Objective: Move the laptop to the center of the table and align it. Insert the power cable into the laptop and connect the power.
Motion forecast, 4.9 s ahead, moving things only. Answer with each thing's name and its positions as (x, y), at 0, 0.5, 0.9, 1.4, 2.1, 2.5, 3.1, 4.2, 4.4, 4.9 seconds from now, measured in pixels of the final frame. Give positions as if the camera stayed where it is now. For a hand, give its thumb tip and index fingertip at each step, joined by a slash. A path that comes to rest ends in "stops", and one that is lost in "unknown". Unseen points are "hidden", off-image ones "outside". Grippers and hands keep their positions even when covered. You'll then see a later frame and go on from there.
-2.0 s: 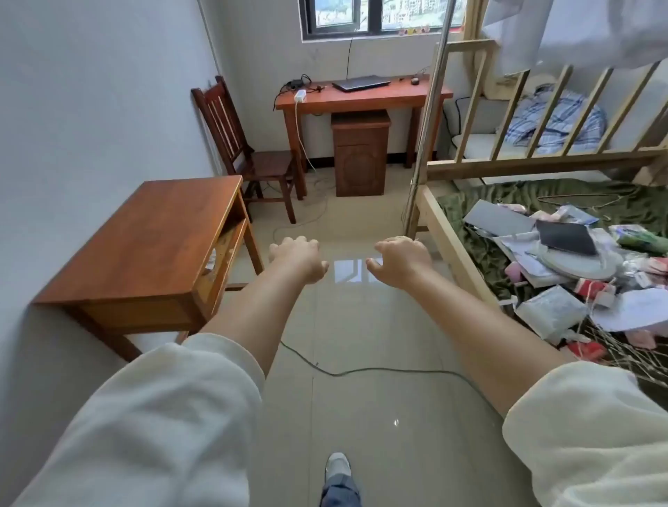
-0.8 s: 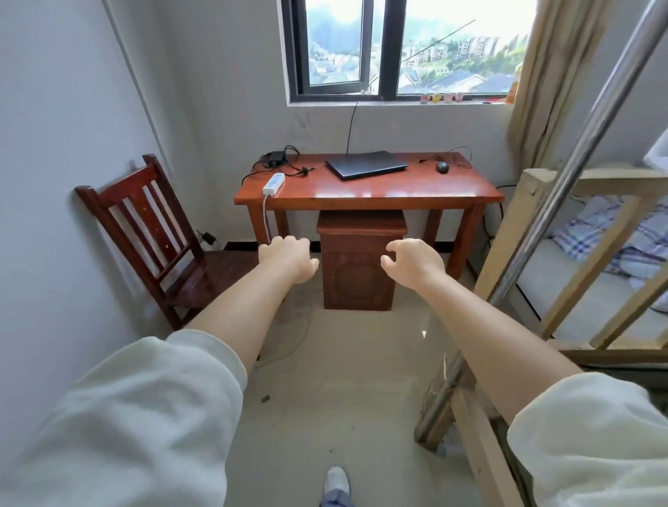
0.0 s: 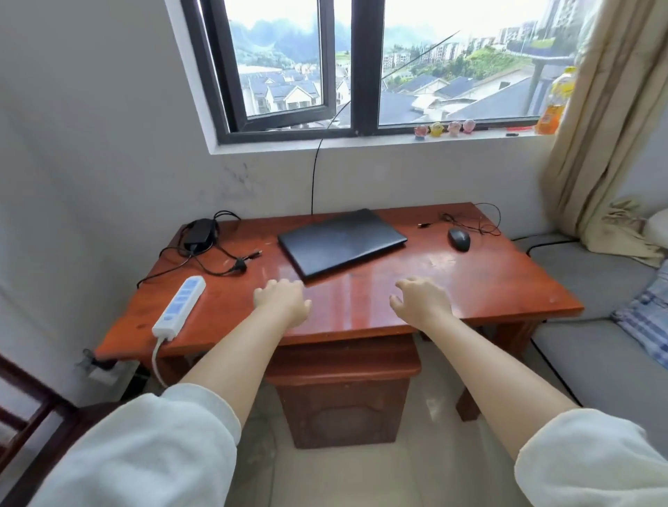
black Dell laptop: (342, 241) (342, 241) (337, 238) (341, 243) (349, 262) stops
left hand: (309, 297)/(294, 290) (301, 254)/(292, 256) (305, 260)/(291, 265) (309, 257)/(286, 263) (310, 271)/(286, 275) (309, 274)/(286, 276) (305, 267)/(288, 268) (202, 256)/(199, 256) (221, 251)/(226, 242) (265, 249)/(260, 255)
right hand: (393, 292)/(400, 285) (376, 250)/(380, 250) (382, 239)/(390, 237) (380, 243)/(393, 250) (394, 267)/(413, 276) (394, 271)/(410, 278) (372, 265)/(383, 260) (253, 253)/(254, 253) (258, 251)/(260, 254) (302, 249)/(307, 246)

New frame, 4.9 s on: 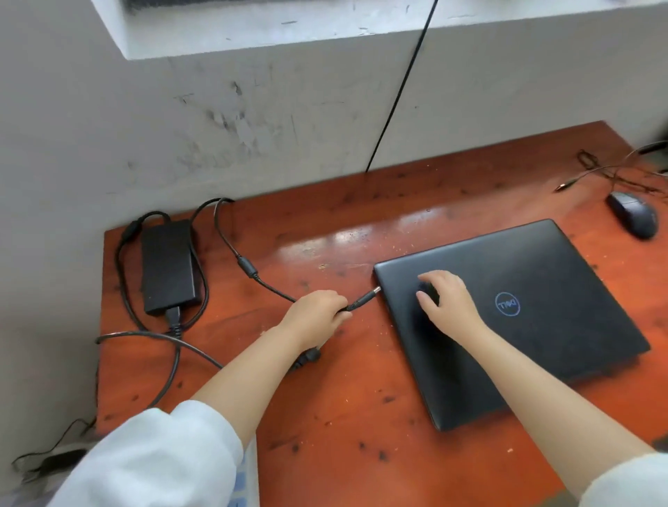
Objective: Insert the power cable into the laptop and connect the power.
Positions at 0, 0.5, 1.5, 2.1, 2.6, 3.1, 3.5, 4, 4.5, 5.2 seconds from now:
black power adapter with cable: (169, 266) (178, 263) (184, 260) (196, 256) (196, 258) (191, 270) (174, 277) (169, 280) (145, 302) (127, 304)
left hand: (349, 307)/(335, 313) (354, 292)/(346, 291) (361, 284)/(349, 286) (364, 282)/(353, 286) (351, 318)/(354, 306) (310, 313)/(294, 296) (299, 361)/(290, 345) (348, 327)/(336, 314) (243, 375)/(208, 398) (205, 435)/(181, 446)
right hand: (419, 292)/(420, 276) (416, 301)/(423, 275) (417, 301)/(424, 282) (417, 312)/(424, 291) (419, 303)/(425, 286) (415, 303)/(422, 279) (413, 320)/(424, 291) (417, 333)/(425, 304) (364, 352)/(376, 329) (294, 405)/(300, 369)

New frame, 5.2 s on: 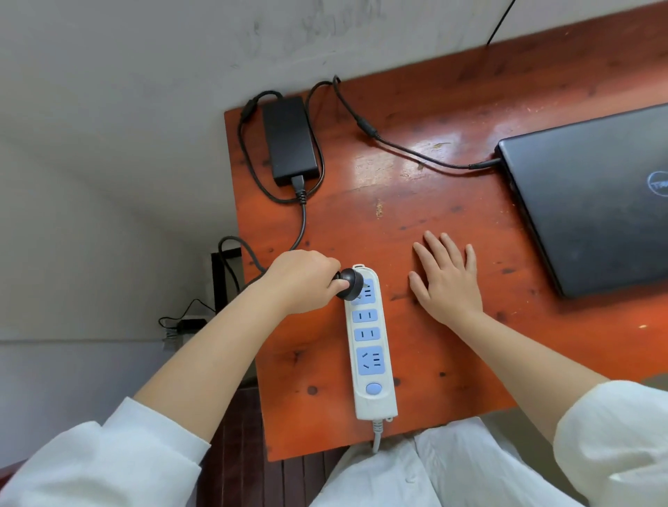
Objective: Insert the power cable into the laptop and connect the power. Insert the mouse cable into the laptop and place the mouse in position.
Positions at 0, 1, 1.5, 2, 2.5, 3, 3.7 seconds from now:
black power adapter with cable: (290, 139) (304, 137) (314, 134) (325, 130) (328, 134) outside outside
left hand: (345, 274)/(326, 280) (337, 283)/(321, 280) (343, 279)/(338, 271) (344, 287)/(342, 290) (346, 287)/(346, 296) (564, 204)/(559, 166) outside
right hand: (411, 270)/(416, 241) (412, 272)/(418, 243) (412, 271)/(418, 240) (413, 278)/(419, 250) (413, 275)/(418, 247) (615, 211)/(616, 184) outside

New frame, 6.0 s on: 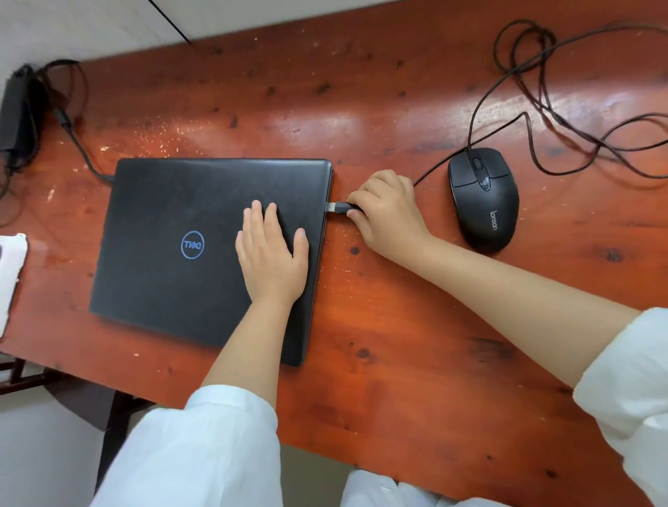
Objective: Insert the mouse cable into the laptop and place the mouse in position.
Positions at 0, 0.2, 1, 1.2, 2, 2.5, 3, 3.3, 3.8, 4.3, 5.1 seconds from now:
black wired mouse: (484, 199) (482, 199) (486, 195) (486, 195) (480, 185) (481, 183) (475, 197) (475, 198) (473, 196) (472, 196) (463, 183)
right hand: (356, 212)/(358, 204) (356, 214)/(361, 210) (352, 205)/(354, 200) (352, 202)/(353, 196) (354, 203)/(364, 198) (366, 201)/(363, 196) (361, 208)/(361, 210) (360, 208)/(358, 210) (357, 207)/(359, 211) (352, 208)/(353, 210) (440, 211)/(448, 171)

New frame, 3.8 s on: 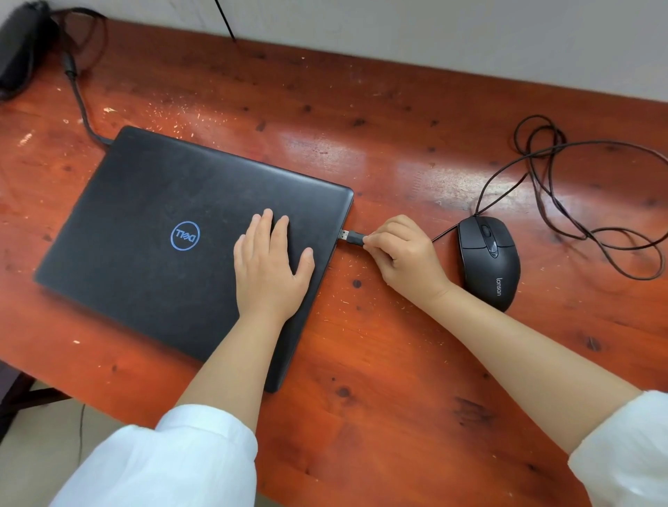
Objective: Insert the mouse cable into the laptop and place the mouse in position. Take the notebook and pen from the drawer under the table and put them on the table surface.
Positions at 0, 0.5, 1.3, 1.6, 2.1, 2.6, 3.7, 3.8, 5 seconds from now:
black wired mouse: (488, 261) (488, 261) (475, 243) (425, 312) (360, 377) (354, 405) stops
wooden drawer: hidden hidden hidden hidden hidden hidden (174, 398) (179, 394) (152, 447)
left hand: (303, 246)/(279, 215) (303, 246)/(279, 216) (301, 251)/(285, 225) (313, 276)/(312, 246) (227, 327)/(244, 296) (87, 463)/(115, 424) (147, 357)/(113, 330) (152, 353)/(116, 328) (107, 391)/(112, 377)
right hand: (370, 242)/(371, 246) (363, 242)/(365, 244) (449, 267)/(463, 231) (403, 331)/(416, 296) (328, 377)/(363, 356) outside/(196, 484) (238, 390)/(287, 419) (240, 388)/(295, 417) (234, 463)/(262, 462)

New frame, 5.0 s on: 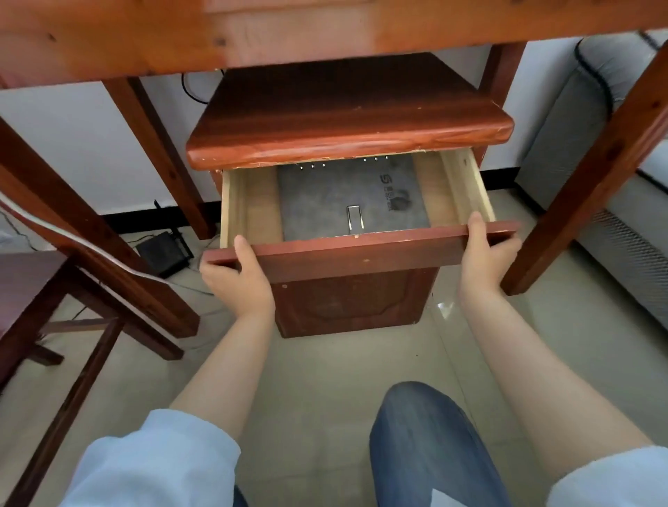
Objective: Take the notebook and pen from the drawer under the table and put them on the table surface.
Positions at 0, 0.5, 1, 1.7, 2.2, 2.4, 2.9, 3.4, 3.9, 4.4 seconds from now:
gray notebook with clasp: (352, 199) (352, 199) (352, 199) (348, 208) (349, 208) (351, 206) (346, 194) (369, 178) (340, 87) (348, 103)
silver pen: hidden hidden hidden hidden (401, 212) (422, 206) (436, 219) (493, 150) (465, 95) (404, 295)
left hand: (231, 238)/(217, 250) (313, 274)/(309, 255) (305, 235)/(292, 236) (304, 265)/(291, 215) (303, 261)/(294, 212) (311, 257)/(293, 204) (286, 231)/(293, 205) (347, 222)/(330, 198) (308, 132)/(305, 97) (333, 154)/(318, 111)
right hand: (475, 212)/(495, 224) (381, 251)/(404, 243) (381, 241)/(379, 250) (379, 253)/(383, 266) (405, 226)/(403, 227) (402, 229)/(426, 219) (388, 210)/(418, 232) (469, 149)/(459, 173) (444, 78)/(444, 99) (400, 304)/(415, 304)

